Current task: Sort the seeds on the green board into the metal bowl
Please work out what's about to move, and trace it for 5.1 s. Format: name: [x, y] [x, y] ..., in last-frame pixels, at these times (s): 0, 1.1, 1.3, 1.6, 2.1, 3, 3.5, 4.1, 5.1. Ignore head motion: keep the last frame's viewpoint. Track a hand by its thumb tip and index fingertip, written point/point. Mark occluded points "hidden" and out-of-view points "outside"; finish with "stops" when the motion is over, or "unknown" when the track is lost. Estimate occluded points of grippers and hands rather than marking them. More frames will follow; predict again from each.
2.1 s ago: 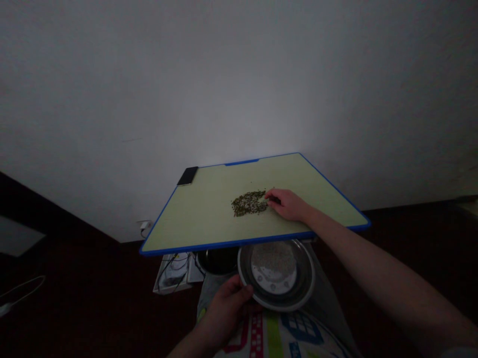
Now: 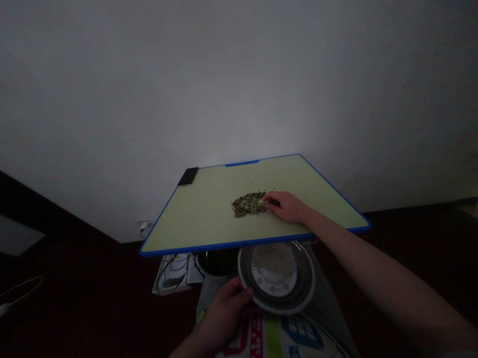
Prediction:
small clear plastic scraper: [262, 203] [261, 204] [261, 203] [264, 207] [262, 205] [260, 206] [263, 207] [261, 208] [262, 227]
right hand: [268, 206]/[263, 203] [266, 206]/[262, 203] [266, 205]/[262, 203] [269, 206]/[262, 204] [269, 205]/[261, 202] [269, 206]/[261, 204] [270, 208]/[262, 206] [268, 210]/[260, 209] [267, 224]/[259, 225]

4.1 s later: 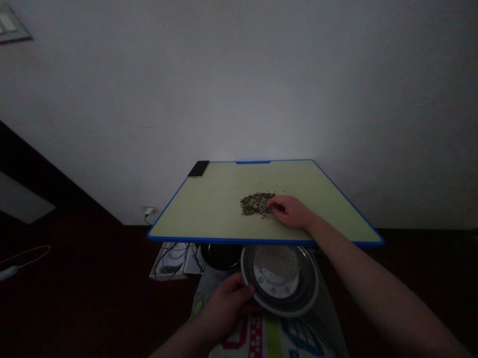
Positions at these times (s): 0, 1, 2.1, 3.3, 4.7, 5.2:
metal bowl with white grains: [279, 279] [243, 282] [250, 278] [287, 267] [270, 274] [291, 267]
small clear plastic scraper: [269, 209] [268, 227] [280, 237] [301, 219] [275, 237] [297, 217]
left hand: [257, 288]/[260, 282] [258, 286]/[262, 279] [257, 285]/[260, 281] [270, 272]/[266, 269] [260, 279]/[262, 272] [275, 272]/[274, 266]
right hand: [276, 211]/[268, 210] [274, 226]/[266, 226] [284, 239]/[279, 237] [302, 216]/[297, 211] [274, 239]/[266, 235] [300, 216]/[295, 210]

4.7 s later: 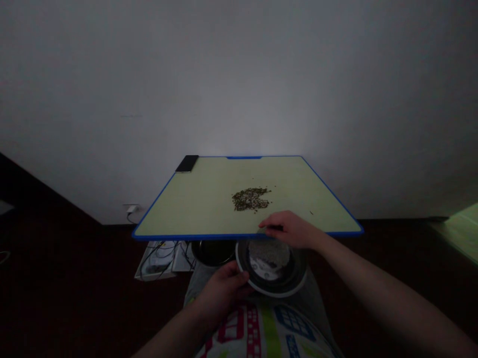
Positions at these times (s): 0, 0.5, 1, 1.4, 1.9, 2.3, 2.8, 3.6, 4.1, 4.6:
metal bowl with white grains: [271, 266] [285, 258] [276, 252] [285, 252] stops
metal bowl with green beans: [214, 252] [214, 252] [214, 252] [214, 252] [213, 253] [231, 264] [236, 265] stops
small clear plastic scraper: [266, 231] [287, 211] [286, 213] [286, 211] [288, 209] [276, 191] [269, 191] [275, 197] [275, 197] [269, 195]
left hand: [253, 272]/[255, 265] [266, 264]/[265, 258] [258, 259]/[257, 254] [217, 263]/[220, 270] [204, 262]/[202, 257] [216, 282]/[214, 275] [224, 280]/[221, 274] [224, 278]/[224, 276] [224, 279]/[222, 276] [227, 285]/[224, 280]
right hand: [266, 232]/[257, 229] [290, 209]/[285, 204] [291, 211]/[286, 205] [291, 211]/[285, 205] [290, 204]/[284, 199] [281, 188]/[275, 186] [275, 187]/[268, 184] [281, 194]/[274, 192] [281, 193]/[274, 191] [277, 191]/[271, 188]

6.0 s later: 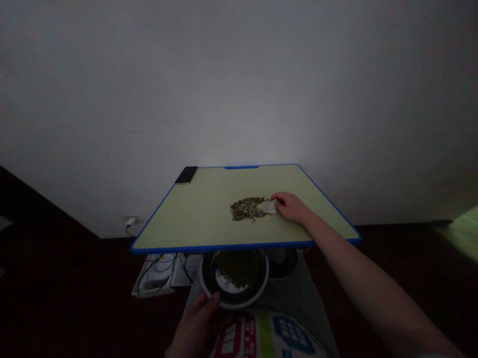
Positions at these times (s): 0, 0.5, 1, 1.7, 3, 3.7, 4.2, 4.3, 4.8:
left hand: [223, 293]/[219, 289] [222, 294]/[218, 288] [226, 297]/[221, 290] [227, 295]/[223, 291] [219, 290]/[212, 286] [219, 290]/[207, 287] stops

